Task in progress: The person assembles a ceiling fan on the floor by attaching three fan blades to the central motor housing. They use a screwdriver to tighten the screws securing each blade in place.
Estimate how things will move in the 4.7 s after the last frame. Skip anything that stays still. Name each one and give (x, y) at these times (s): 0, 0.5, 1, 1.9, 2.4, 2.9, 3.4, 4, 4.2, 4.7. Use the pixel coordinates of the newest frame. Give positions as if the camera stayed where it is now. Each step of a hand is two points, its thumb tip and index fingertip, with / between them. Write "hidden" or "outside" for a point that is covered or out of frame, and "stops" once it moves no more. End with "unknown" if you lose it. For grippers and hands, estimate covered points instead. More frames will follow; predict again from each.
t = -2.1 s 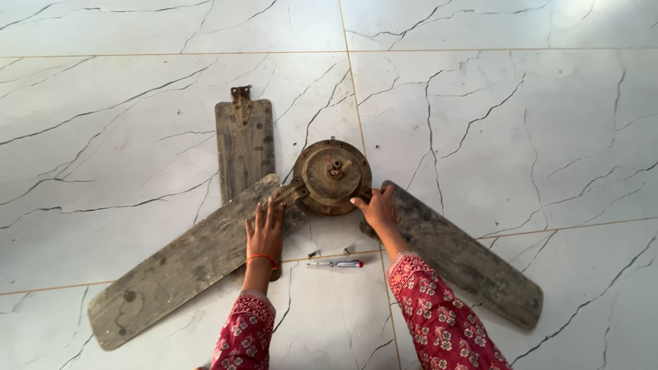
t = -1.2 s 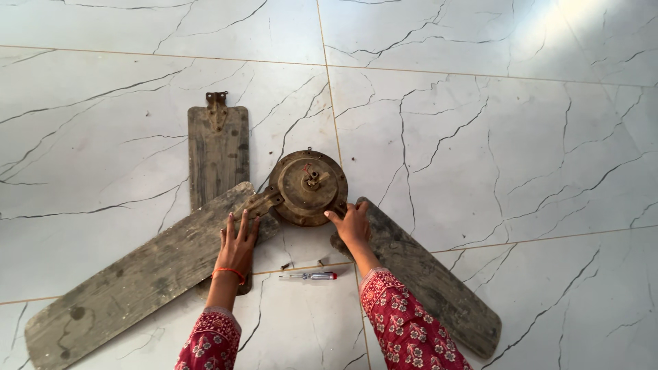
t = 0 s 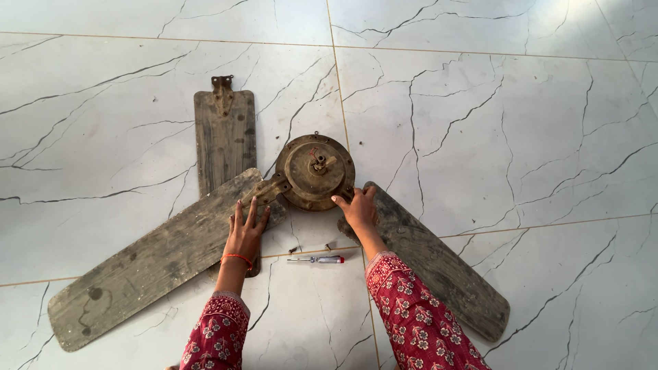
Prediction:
dusty fan blade: (160, 259) (160, 259) (160, 259) (160, 259) (160, 259) (176, 248) (175, 246) (162, 227) (146, 235) (145, 237)
small dark screw: hidden hidden hidden hidden (336, 181) (319, 190) stops
left hand: (253, 229)/(268, 207) (253, 229)/(269, 206) (252, 229)/(272, 206) (252, 231)/(272, 205) (248, 207)/(226, 199) (255, 225)/(250, 234) (241, 224)/(244, 225) (239, 215)/(232, 223) (232, 218)/(226, 230) (234, 220)/(225, 233)
right hand: (332, 198)/(355, 193) (332, 199)/(356, 192) (332, 199)/(356, 194) (336, 199)/(360, 188) (331, 181)/(339, 178) (314, 189)/(317, 191) (314, 190)/(316, 189) (319, 198)/(316, 191) stops

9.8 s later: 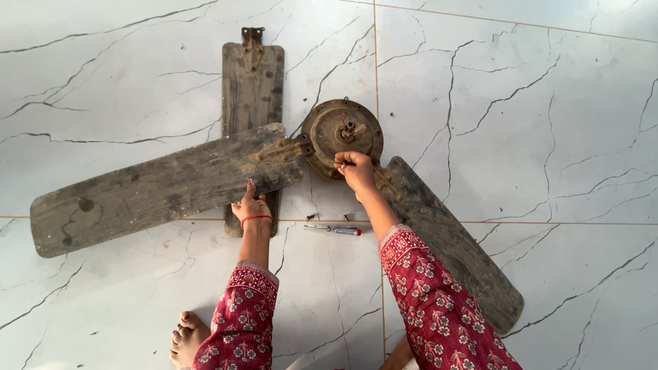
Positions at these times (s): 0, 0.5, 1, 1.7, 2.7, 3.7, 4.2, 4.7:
dusty fan blade: (169, 189) (168, 188) (164, 182) (162, 181) (166, 182) (169, 182) (172, 181) (171, 175)
small dark screw: (340, 164) (339, 159) (327, 148) (323, 146) (314, 140) stops
right hand: (343, 166)/(336, 157) (338, 161)/(334, 154) (324, 151)/(328, 149) (323, 148)/(320, 140) (314, 139)/(314, 134) stops

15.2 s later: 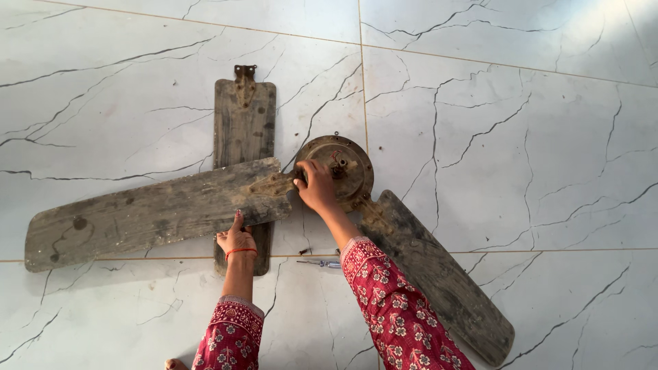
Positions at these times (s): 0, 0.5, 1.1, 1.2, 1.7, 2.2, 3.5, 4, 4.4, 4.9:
right hand: (296, 181)/(299, 165) (307, 200)/(310, 183) (305, 181)/(302, 168) (301, 177)/(301, 167) (298, 173)/(304, 173) (301, 176)/(302, 174) (299, 176)/(306, 178) (301, 175)/(305, 173) (298, 175)/(305, 179) (301, 176)/(304, 173)

